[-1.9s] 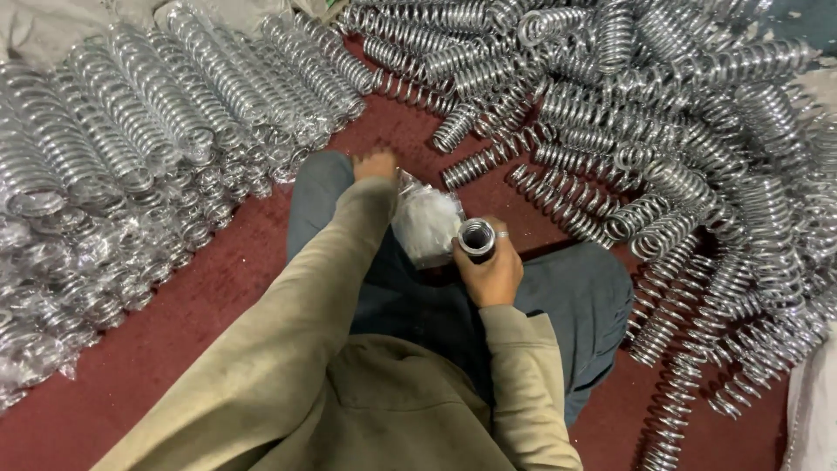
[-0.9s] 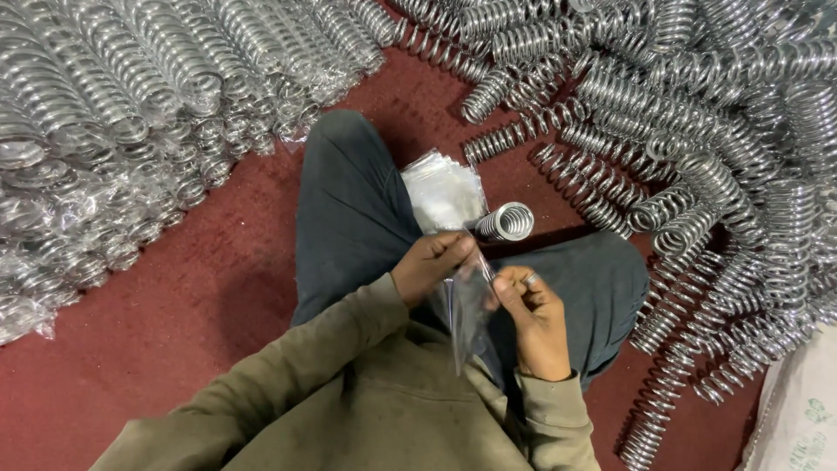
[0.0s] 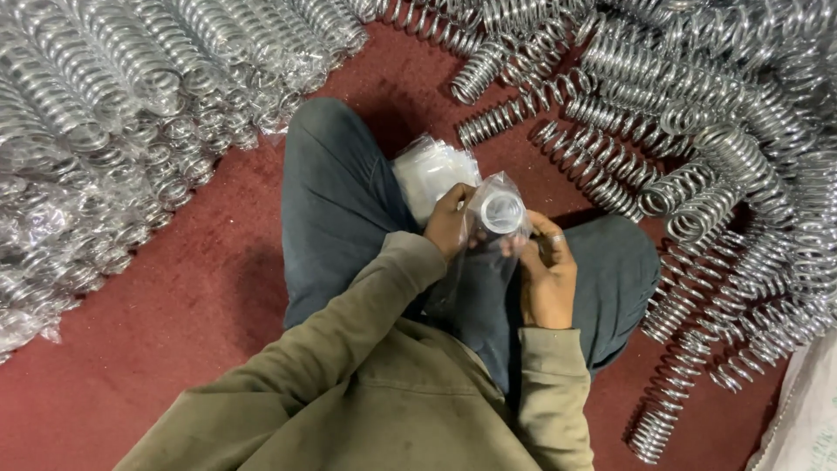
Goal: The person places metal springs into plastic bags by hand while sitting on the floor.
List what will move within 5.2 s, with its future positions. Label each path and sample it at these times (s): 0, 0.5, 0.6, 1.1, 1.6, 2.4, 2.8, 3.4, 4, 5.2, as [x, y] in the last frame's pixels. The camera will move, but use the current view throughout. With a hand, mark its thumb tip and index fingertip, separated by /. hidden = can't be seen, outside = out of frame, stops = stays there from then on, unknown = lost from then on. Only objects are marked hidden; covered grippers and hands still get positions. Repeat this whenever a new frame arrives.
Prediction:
chrome coil spring: [497, 216] [496, 208] [498, 210] [528, 170] [476, 263] [147, 163] outside hidden hidden hidden
clear plastic bag: [487, 242] [499, 217] [503, 207] [534, 166] [474, 265] [136, 161] outside hidden hidden hidden
chrome coil spring: [586, 174] [586, 174] [586, 174] [586, 174] [586, 174] [586, 174] [558, 129] [502, 189] [510, 185] [510, 185]
clear plastic bag: hidden hidden hidden hidden hidden hidden hidden [419, 149] [437, 156] [462, 274]
left hand: [479, 192]/[484, 205] [466, 209]/[461, 211] [464, 211]/[463, 210] [497, 229]/[485, 197] [492, 271]/[510, 243] [213, 235]/[88, 151] outside [405, 134]/[401, 122] [445, 129]/[434, 126] [469, 197]/[479, 211]
right hand: [519, 231]/[526, 212] [506, 212]/[515, 208] [507, 212]/[517, 208] [475, 247]/[507, 215] [468, 268]/[472, 265] [399, 270]/[405, 203] [530, 162]/[555, 128] [501, 188]/[544, 158] [469, 201]/[526, 158] [504, 237]/[500, 236]

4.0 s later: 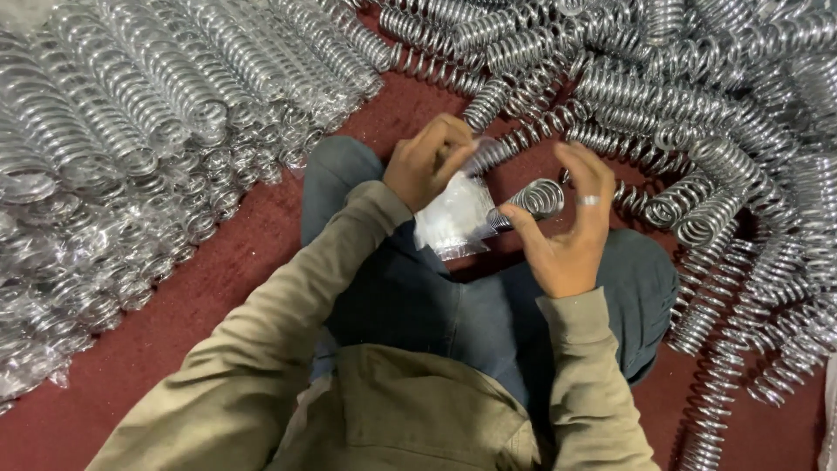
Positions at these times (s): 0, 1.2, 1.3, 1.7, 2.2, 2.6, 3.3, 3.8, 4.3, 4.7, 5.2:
chrome coil spring: [528, 204] [528, 204] [528, 204] [530, 205] [527, 212] [513, 211] [505, 268] [119, 126] hidden hidden hidden
clear plastic bag: [464, 170] [496, 277] [522, 265] [526, 215] [528, 210] [518, 206] [505, 268] [123, 126] hidden hidden hidden
chrome coil spring: [620, 196] [620, 196] [620, 196] [620, 196] [620, 196] [620, 196] [620, 196] [596, 184] [575, 173] [528, 207] [515, 212]
clear plastic bag: hidden hidden hidden hidden hidden hidden hidden hidden hidden [443, 188] [460, 160]
left hand: [471, 145]/[461, 143] [496, 205]/[505, 219] [514, 194]/[519, 200] [504, 181]/[506, 194] [492, 225]/[498, 194] [523, 258]/[501, 208] [555, 332]/[559, 259] [204, 190]/[69, 91] [72, 129]/[19, 67] [419, 159]/[419, 157] [458, 135]/[458, 133]
right hand: [502, 199]/[553, 153] [534, 237]/[530, 238] [552, 211]/[550, 211] [538, 199]/[539, 199] [523, 228]/[531, 217] [505, 265]/[526, 223] [538, 283]/[548, 273] [457, 260]/[464, 213] [556, 181]/[571, 170] [570, 187]/[566, 189] [519, 191]/[564, 156]

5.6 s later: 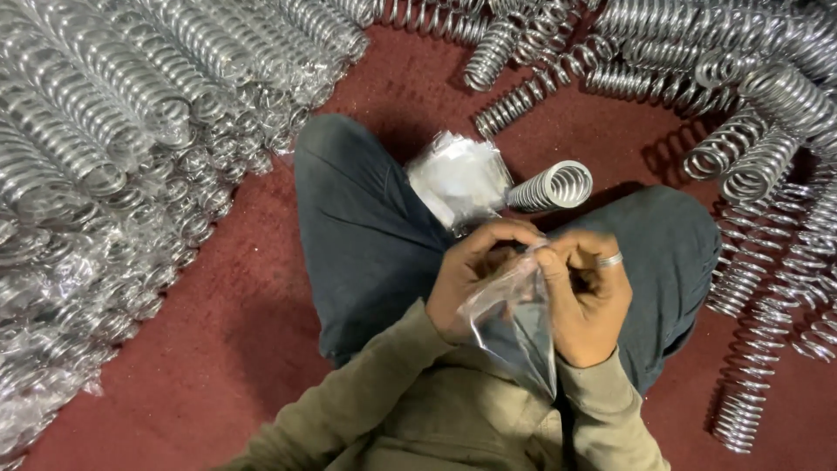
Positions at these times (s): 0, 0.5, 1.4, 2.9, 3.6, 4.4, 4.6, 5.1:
chrome coil spring: [551, 188] [551, 188] [541, 198] [261, 114] outside hidden hidden hidden
clear plastic bag: [513, 314] [521, 281] [552, 203] [262, 114] outside hidden hidden hidden
chrome coil spring: [541, 86] [541, 86] [541, 86] [541, 86] [534, 101] [553, 169] stops
clear plastic bag: hidden hidden hidden hidden hidden [427, 137] [462, 165] [501, 344]
left hand: [529, 260]/[537, 239] [538, 196]/[542, 200] [503, 213]/[516, 182] [306, 165]/[327, 169] [122, 186]/[68, 149] [414, 134]/[411, 123] [460, 129]/[454, 125] [514, 248]/[520, 235]
right hand: [542, 249]/[555, 243] [576, 210]/[582, 214] [552, 203]/[556, 197] [537, 255]/[549, 244] [504, 107]/[540, 118] [508, 184]/[548, 151] [507, 198]/[581, 143] [552, 241]/[560, 244]

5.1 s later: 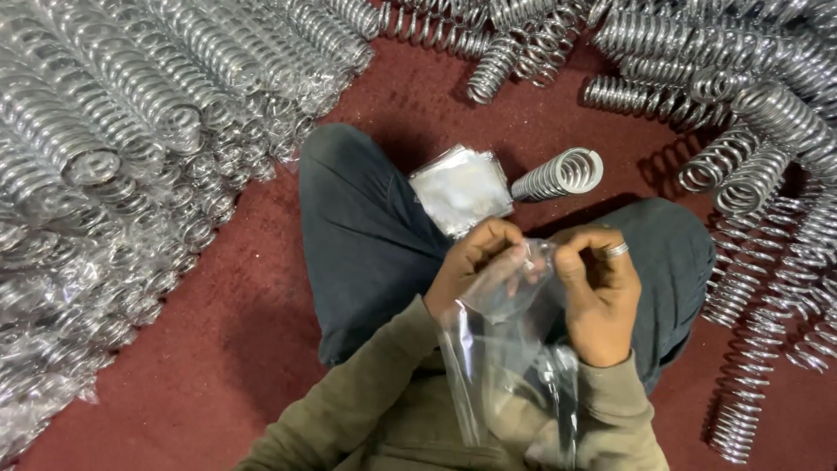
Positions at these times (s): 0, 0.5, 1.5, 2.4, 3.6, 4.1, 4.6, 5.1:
chrome coil spring: [560, 175] [560, 175] [550, 173] [594, 255] [133, 74] hidden hidden hidden
clear plastic bag: [510, 347] [551, 264] [553, 163] [596, 253] [133, 74] hidden hidden hidden
chrome coil spring: [717, 158] [717, 158] [717, 158] [717, 158] [717, 158] [712, 155] [686, 183] [540, 194]
clear plastic bag: hidden hidden hidden hidden hidden hidden [444, 173] [453, 158]
left hand: [524, 252]/[529, 240] [571, 157]/[565, 166] [541, 203]/[528, 168] [600, 230]/[609, 224] [168, 136]/[150, 63] [380, 182]/[370, 156] [434, 157]/[436, 151] [419, 124]/[429, 111]
right hand: [562, 246]/[569, 249] [616, 171]/[614, 173] [540, 210]/[549, 195] [599, 249]/[618, 250] [626, 243]/[642, 221] [643, 174]/[674, 161] [694, 151]/[696, 161] [537, 158]/[540, 162]

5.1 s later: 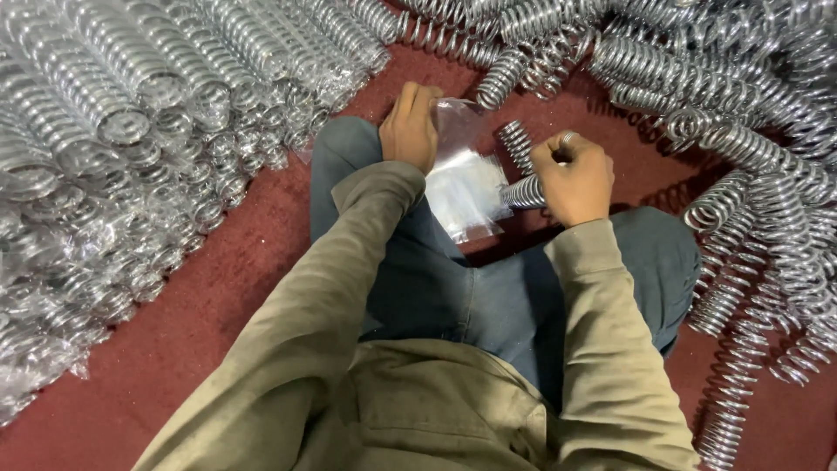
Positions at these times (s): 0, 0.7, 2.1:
clear plastic bag: [458, 150] [486, 243] [515, 255]
left hand: [428, 116]/[439, 104] [503, 232]/[516, 217] [525, 192]/[532, 211]
right hand: [537, 149]/[540, 153] [548, 270]/[544, 241] [568, 228]/[565, 232]

